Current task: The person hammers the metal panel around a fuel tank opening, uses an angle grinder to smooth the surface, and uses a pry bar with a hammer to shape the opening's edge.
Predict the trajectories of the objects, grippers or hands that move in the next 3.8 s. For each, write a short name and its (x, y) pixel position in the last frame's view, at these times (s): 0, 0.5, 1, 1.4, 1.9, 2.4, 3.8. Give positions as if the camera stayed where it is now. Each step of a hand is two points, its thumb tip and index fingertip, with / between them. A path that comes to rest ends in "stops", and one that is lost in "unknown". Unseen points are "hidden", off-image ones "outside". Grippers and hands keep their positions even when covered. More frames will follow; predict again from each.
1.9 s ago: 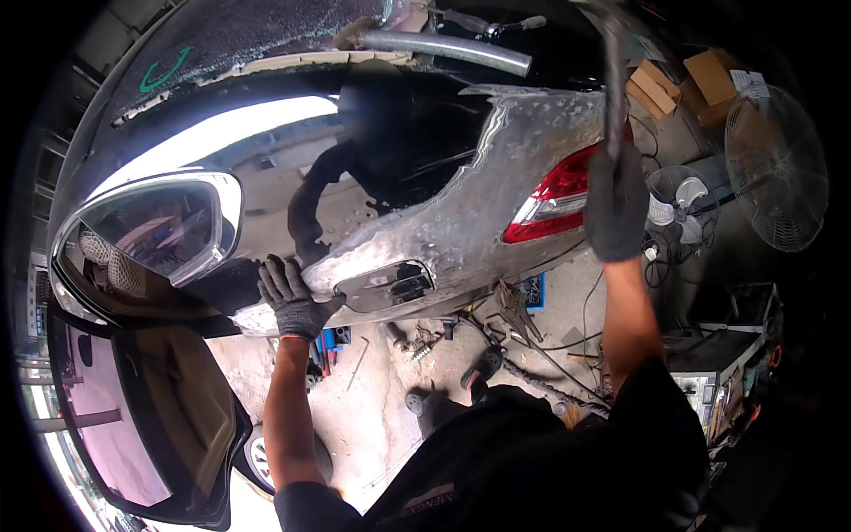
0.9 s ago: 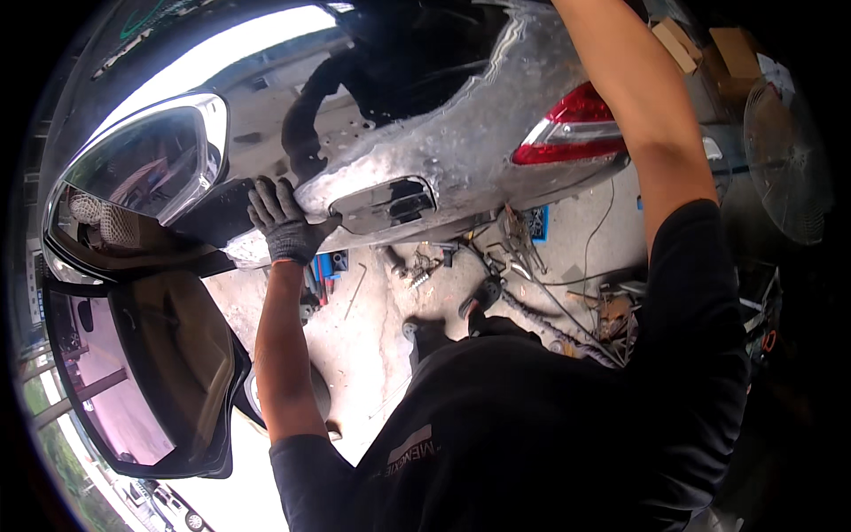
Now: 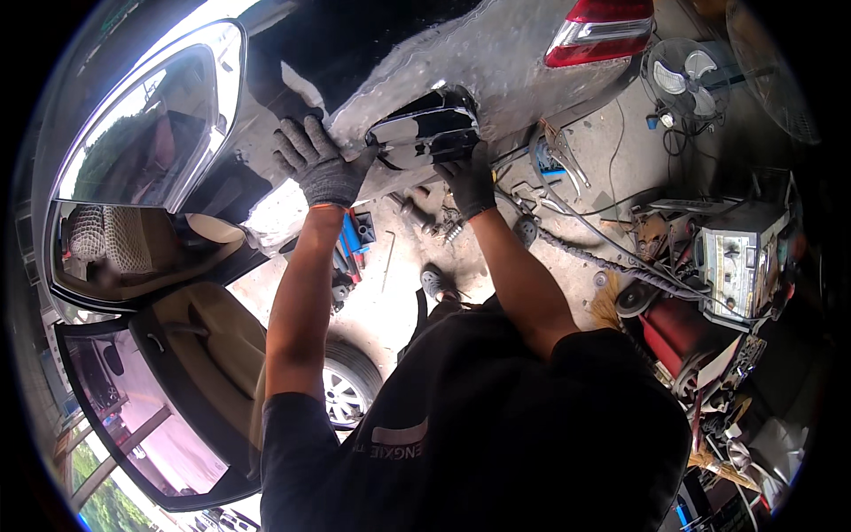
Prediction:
black fuel filler door: (425, 136) (452, 130) (451, 142) (454, 138) (445, 144) (426, 130) (419, 130)
left hand: (377, 148)/(309, 115) (432, 129)/(439, 96) (431, 134)/(430, 99) (432, 132)/(433, 97) (403, 125)/(376, 72) (380, 146)/(333, 86) (368, 147)/(321, 95)
right hand: (480, 144)/(455, 142) (427, 149)/(435, 136) (415, 153)/(431, 142) (416, 150)/(429, 145) (477, 171)/(482, 166) (470, 126)/(478, 127) (490, 163)/(491, 161)

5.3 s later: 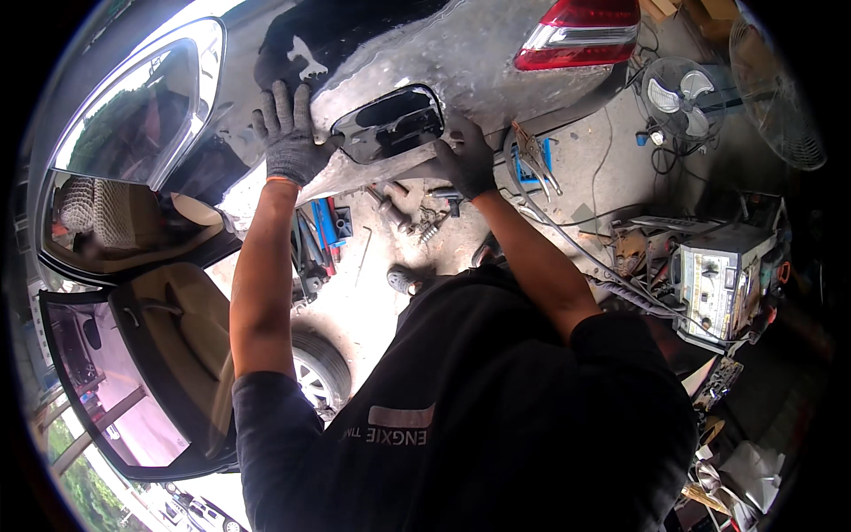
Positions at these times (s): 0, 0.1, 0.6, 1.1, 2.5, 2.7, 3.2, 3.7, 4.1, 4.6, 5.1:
long curved-head pick hammer: hidden hidden hidden outside (524, 216) (511, 202) (466, 194) (462, 184) (465, 186) (465, 186) (477, 191)
black fuel filler door: (387, 126) (386, 124) (390, 128) (377, 132) (424, 145) (425, 138) (415, 142) stops
left hand: (338, 134)/(304, 84) (338, 134)/(306, 85) (435, 141)/(419, 105) (437, 139)/(428, 125) (422, 139)/(429, 127) (424, 140)/(424, 125) (415, 139)/(430, 129) (414, 140)/(427, 130) stops
right hand: (439, 138)/(451, 121) (431, 132)/(444, 114) (434, 150)/(434, 137) outside (496, 268)/(502, 268) (478, 259)/(481, 260) (447, 257)/(441, 254) (443, 246)/(443, 239) (465, 248)/(451, 244) (445, 253)/(444, 242) (463, 251)/(457, 248)

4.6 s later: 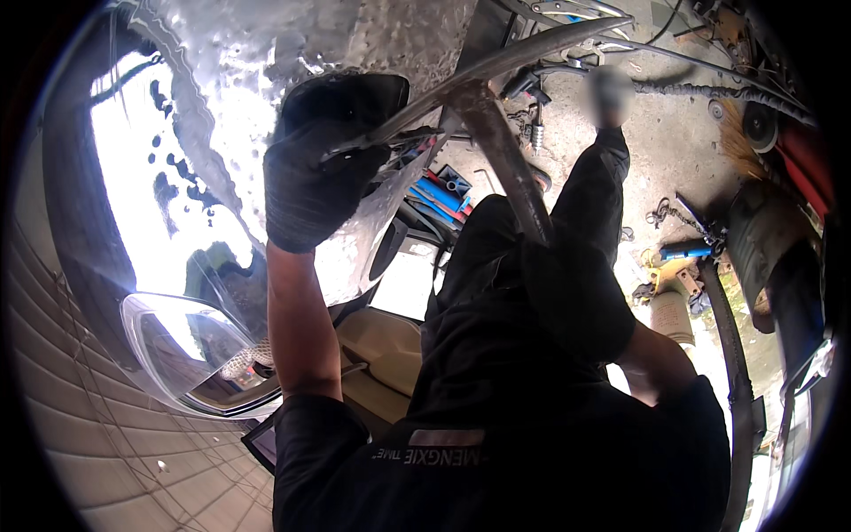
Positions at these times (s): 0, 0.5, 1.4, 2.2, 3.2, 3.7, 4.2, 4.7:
long curved-head pick hammer: (495, 137) (516, 136) (558, 117) (621, 113) (503, 128) (697, 81) (643, 92) (531, 122)
black fuel filler door: (386, 140) (383, 142) (383, 145) (377, 144) (371, 157) (371, 157) (372, 148) (379, 160)
left hand: (374, 146)/(370, 121) (377, 150)/(370, 131) (381, 148)/(372, 129) (382, 146)/(372, 128) (390, 158)/(367, 138) (394, 150)/(368, 130) (395, 150)/(365, 132) (396, 157)/(364, 144)
right hand: (532, 268)/(525, 243) (554, 261)/(546, 247) (581, 231)/(554, 242) (553, 258)/(548, 242) (572, 236)/(550, 222) (661, 214)/(620, 186) (639, 209)/(604, 200) (570, 240)/(557, 225)

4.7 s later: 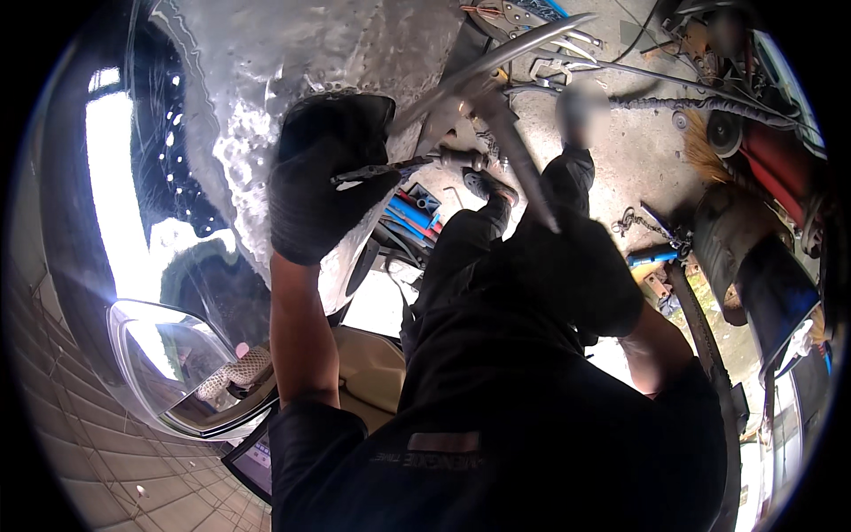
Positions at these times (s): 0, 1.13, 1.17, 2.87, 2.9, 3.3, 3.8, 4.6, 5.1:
long curved-head pick hammer: (508, 140) (580, 129) (590, 127) hidden hidden hidden hidden hidden hidden
black fuel filler door: (386, 169) (364, 159) (364, 160) (330, 166) stops
red angle grinder: hidden hidden hidden hidden hidden hidden hidden (725, 253) (395, 254)
left hand: (385, 171)/(358, 157) (336, 165)/(246, 150) (337, 165)/(243, 152) (485, 277)/(480, 274) (486, 278)/(482, 276) (490, 251)/(486, 251) (484, 291)/(481, 292) (632, 305)/(634, 253) (451, 256)/(444, 247)
right hand: (545, 241)/(532, 230) (566, 211)/(566, 206) (570, 200)/(574, 200) unknown

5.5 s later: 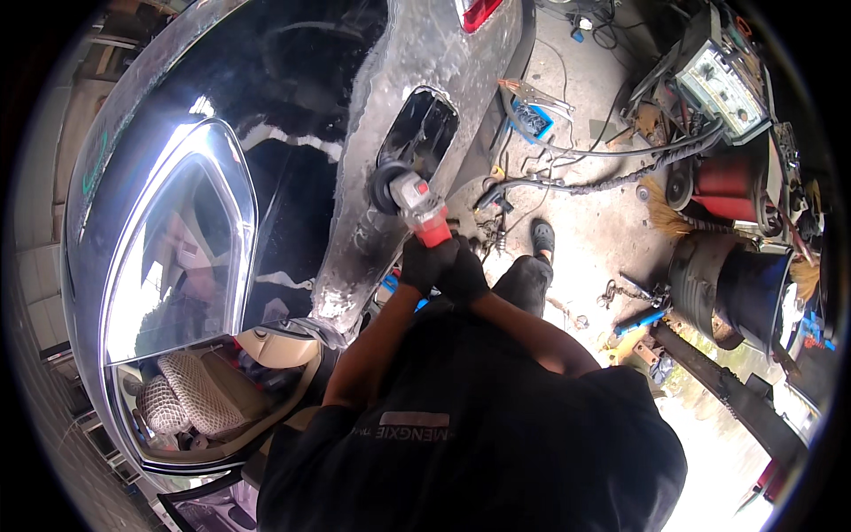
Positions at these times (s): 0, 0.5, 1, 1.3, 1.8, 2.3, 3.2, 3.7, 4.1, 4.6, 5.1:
red angle grinder: (424, 217) (430, 195) (446, 151) (441, 154) (431, 193) (425, 213) (434, 190) (414, 240) (423, 225) (425, 235) (419, 229)
left hand: (456, 240)/(449, 236) (460, 220)/(446, 222) (467, 182)/(455, 190) (466, 182)/(456, 187) (452, 214)/(437, 205) (459, 226)/(449, 214) (466, 217)/(443, 210) (446, 268)/(424, 264) (450, 252)/(432, 249) (450, 258)/(438, 252) (439, 259)/(430, 249)
right hand: (429, 262)/(439, 245) (432, 249)/(443, 226) (438, 217)/(459, 188) (441, 211)/(452, 193) (432, 238)/(435, 224) (429, 255)/(432, 232) (424, 243)/(421, 231) (413, 275)/(409, 264) (420, 273)/(420, 261) (422, 269)/(425, 257) (421, 271)/(430, 257)

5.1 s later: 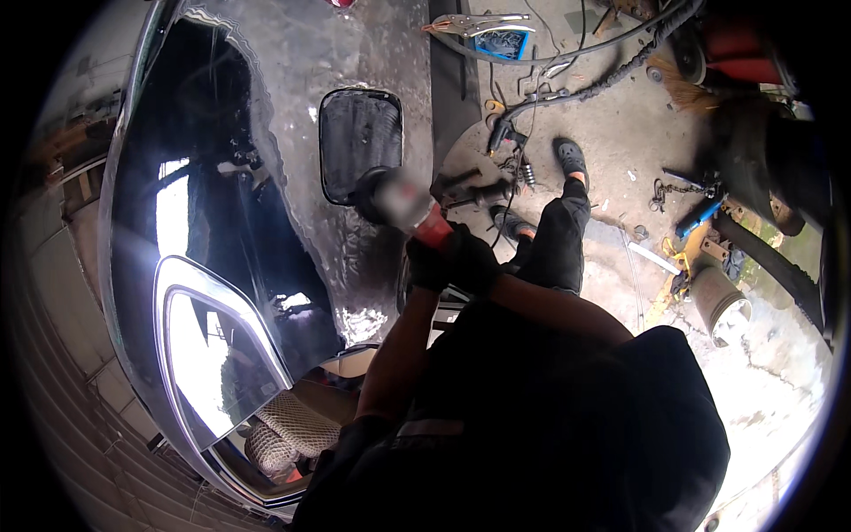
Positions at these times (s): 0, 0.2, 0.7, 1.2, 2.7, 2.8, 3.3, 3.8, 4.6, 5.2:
red angle grinder: (420, 217) (435, 220) (419, 216) (445, 209) (422, 202) (423, 204) (422, 147) (426, 175) outside hidden
left hand: (453, 239)/(441, 230) (462, 236)/(448, 228) (461, 238)/(449, 226) (476, 232)/(466, 230) (465, 217)/(440, 198) (463, 217)/(441, 204) (456, 173)/(445, 180) (459, 201)/(441, 196) (631, 106)/(608, 55) (642, 58)/(618, 38)
right hand: (441, 255)/(446, 238) (446, 260)/(450, 243) (437, 250)/(441, 228) (449, 259)/(456, 241) (435, 243)/(436, 223) (430, 242)/(430, 224) (436, 219)/(437, 200) (429, 233)/(426, 215) (595, 46)/(593, 56) unknown

